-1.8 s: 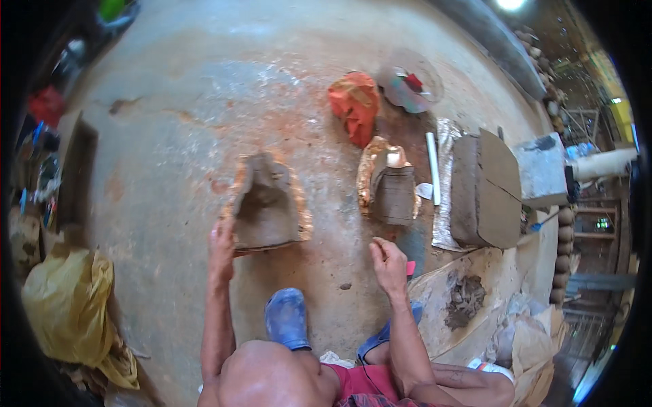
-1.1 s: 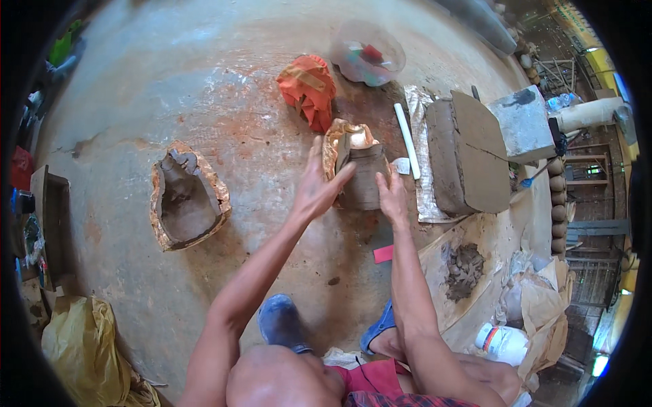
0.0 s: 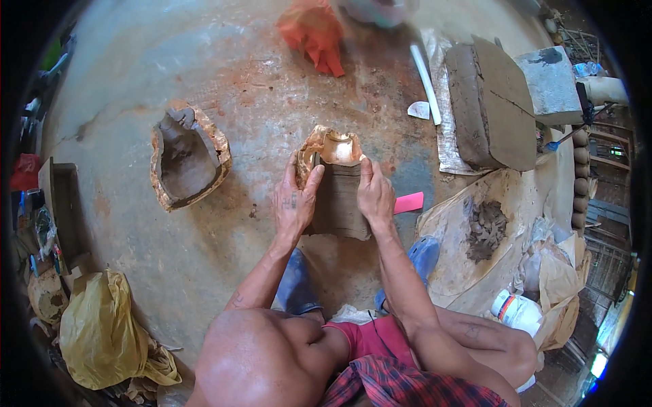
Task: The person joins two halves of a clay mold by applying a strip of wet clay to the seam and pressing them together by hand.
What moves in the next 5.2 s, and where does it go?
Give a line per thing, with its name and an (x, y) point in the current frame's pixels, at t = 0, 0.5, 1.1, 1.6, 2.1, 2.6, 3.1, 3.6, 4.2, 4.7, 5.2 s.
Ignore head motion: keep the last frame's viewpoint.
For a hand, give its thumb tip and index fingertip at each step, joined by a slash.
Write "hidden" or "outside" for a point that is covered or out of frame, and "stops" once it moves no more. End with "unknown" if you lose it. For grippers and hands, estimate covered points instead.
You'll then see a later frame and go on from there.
smaller clay-lined mold half: (334, 185) (335, 186) (332, 186) (344, 185) (338, 188) (330, 190) (332, 190) (336, 187) (335, 186) (338, 180) (350, 180)
left hand: (319, 167)/(294, 155) (304, 169)/(299, 162) (295, 166)/(297, 162) (312, 176)/(306, 164) (300, 177)/(299, 165) (284, 188)/(292, 181) (286, 189)/(290, 177) (293, 183)/(294, 172) (298, 186)/(302, 185) (310, 178)/(305, 165) (311, 178)/(308, 166)
right hand: (363, 160)/(368, 171) (335, 167)/(337, 126) (334, 171)/(337, 128) (361, 171)/(348, 179) (354, 165)/(341, 185) (339, 177)/(330, 202) (344, 186)/(331, 210) (323, 171)/(335, 116) (364, 143)/(371, 97) (379, 148)/(384, 96) (342, 163)/(340, 120)

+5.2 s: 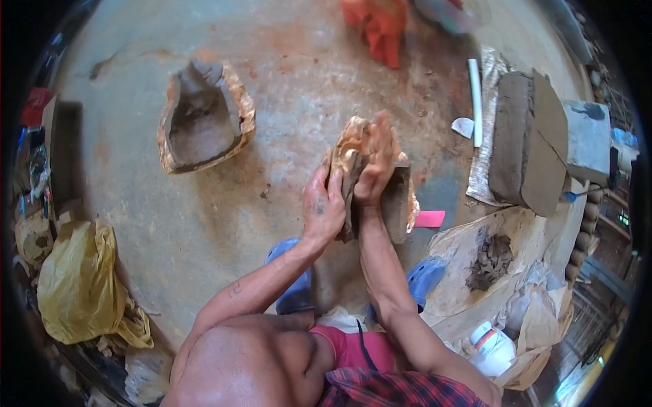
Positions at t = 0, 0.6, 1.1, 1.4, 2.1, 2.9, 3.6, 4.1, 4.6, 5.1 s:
smaller clay-lined mold half: (374, 183) (376, 185) (358, 181) (328, 147) (324, 144) (325, 141) (329, 141) (329, 141) (323, 154) (331, 165)
pink plastic scraper: (429, 219) (429, 219) (429, 219) (416, 223) (358, 128) (322, 132) (302, 191) (447, 194) (482, 219) (405, 142)
wide strip of clay: hidden hidden hidden hidden hidden (295, 118) (267, 127) (428, 166) hidden hidden
left hand: (332, 170)/(331, 155) (340, 168)/(336, 150) (321, 148)/(323, 144) (299, 104)/(307, 106) (295, 110)/(292, 96) (300, 119)/(295, 113) (258, 116)/(271, 128) (340, 142)/(339, 96) (292, 160)/(285, 151) (318, 218)/(312, 215)
right hand: (375, 166)/(381, 116) (390, 173)/(378, 194) (427, 225)/(439, 205) (418, 232)/(424, 218) (360, 128)/(365, 124) (325, 130)/(317, 126) (305, 184)/(305, 188) (437, 198)/(438, 183) (479, 221)/(476, 219) (400, 142)/(396, 142)

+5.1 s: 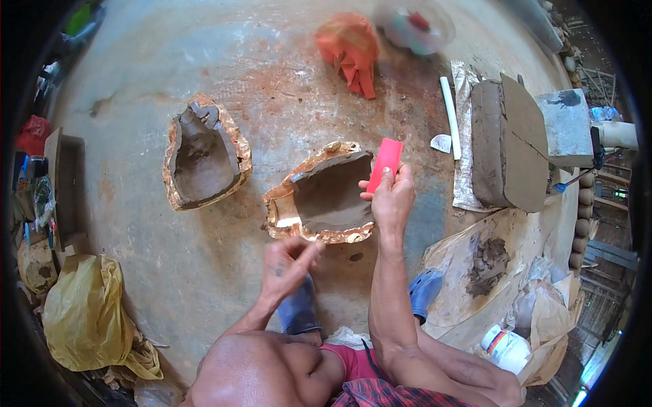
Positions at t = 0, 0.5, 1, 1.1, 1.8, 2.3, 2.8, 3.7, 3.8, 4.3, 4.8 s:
smaller clay-lined mold half: (323, 194) (318, 197) (317, 195) (317, 195) (324, 195) (334, 184) (342, 190) (347, 186) stops
pink plastic scraper: (385, 166) (353, 172) (316, 200) (316, 202) (402, 153) (480, 219) (360, 170) (324, 168) (325, 170) (345, 201) (445, 141)
strip of clay: hidden (325, 162) (313, 163) (314, 163) (367, 142) hidden hidden hidden hidden hidden hidden
thin strip of clay: hidden hidden hidden hidden hidden hidden hidden hidden (321, 219) (311, 215) (300, 230)
left hand: (316, 243)/(310, 242) (306, 191)/(296, 169) (300, 190)/(293, 171) (299, 189)/(292, 172) (340, 151)/(342, 112) (312, 212)/(304, 199) (309, 148)/(305, 148) (346, 227)/(316, 206) (345, 226)/(307, 207) (344, 225)/(295, 208) (315, 241)/(300, 216)
right hand: (383, 166)/(379, 166) (354, 171)/(351, 170) (317, 194)/(318, 192) (314, 197)/(317, 196) (408, 163)/(406, 148) (480, 226)/(479, 225) (362, 196)/(352, 170) (318, 184)/(301, 169) (317, 185)/(301, 172) (336, 207)/(317, 202) (440, 148)/(439, 132)

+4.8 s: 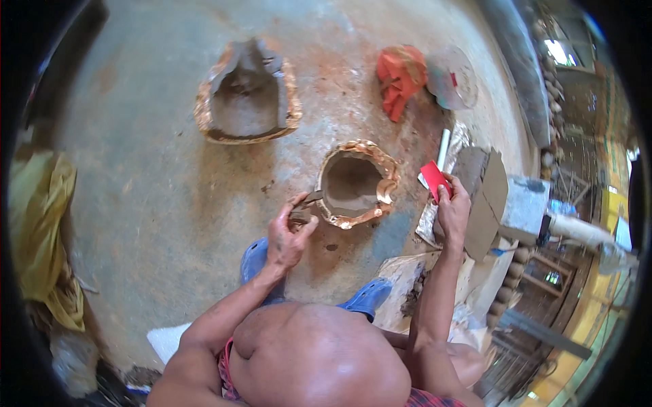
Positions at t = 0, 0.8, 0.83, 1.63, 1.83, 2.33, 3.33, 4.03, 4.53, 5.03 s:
smaller clay-lined mold half: (357, 184) (357, 184) (353, 181) (343, 181) (334, 183) (325, 179) (322, 178) (326, 177) (333, 181) (343, 183)
pink plastic scraper: (436, 181) (408, 214) stops
oval piece of wet clay: hidden hidden hidden hidden hidden hidden hidden hidden (412, 282) (372, 230)
left hand: (317, 221)/(306, 195) (368, 168)/(377, 137) (364, 162)/(370, 134) (343, 150)/(337, 145) (326, 155)/(318, 148) (316, 152)/(304, 145) (305, 155)/(305, 143) (316, 155)/(308, 141) (325, 156)/(317, 149) (335, 162)/(325, 151)
right hand: (439, 184)/(441, 173) (438, 287)/(446, 283) (437, 295)/(446, 291) (419, 300)/(422, 300) (430, 302)/(434, 305) (434, 305)/(439, 312) (431, 312)/(434, 314) (404, 307)/(411, 310) (406, 281)/(412, 279) (369, 228)/(377, 235)

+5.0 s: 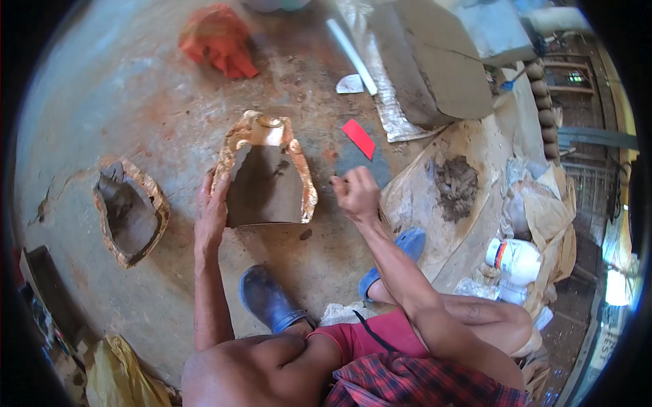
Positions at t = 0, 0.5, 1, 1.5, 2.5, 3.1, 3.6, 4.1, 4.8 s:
smaller clay-lined mold half: (266, 171) (269, 172) (266, 172) (263, 171) (273, 172) (261, 172) (258, 172) (267, 173) (280, 208)
oval piece of wet clay: (340, 181) hidden hidden hidden (355, 192) (353, 186) (352, 190) (351, 194) (360, 189)
left hand: (228, 174)/(223, 165) (227, 173)/(224, 165) (226, 176)/(225, 166) (225, 175)/(224, 165) (225, 178)/(219, 169) (222, 177)/(218, 168) (222, 178)/(218, 167) (224, 172)/(219, 164) (248, 230)/(239, 218)
right hand: (332, 185)/(348, 182) (329, 116)/(356, 90) (319, 152)/(342, 119) (345, 220)/(342, 193) (328, 160)/(352, 119) (352, 151)/(377, 112) unknown

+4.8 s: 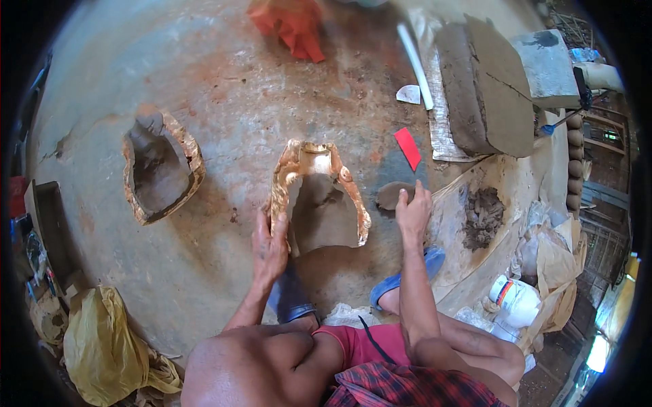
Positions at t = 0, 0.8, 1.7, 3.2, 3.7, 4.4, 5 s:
oval piece of wet clay: (394, 196) (330, 147) (314, 164) hidden hidden (323, 162) (325, 161)
left hand: (281, 213)/(272, 198) (300, 159)/(292, 138) (304, 175)/(294, 171) (287, 188)/(284, 176) (288, 190)/(284, 176) stops
right hand: (404, 190)/(419, 181) (353, 147)/(358, 135) (326, 167)/(332, 152) (325, 179)/(348, 116) (346, 172)/(360, 104) (317, 129)/(333, 94) (320, 154)/(329, 144)

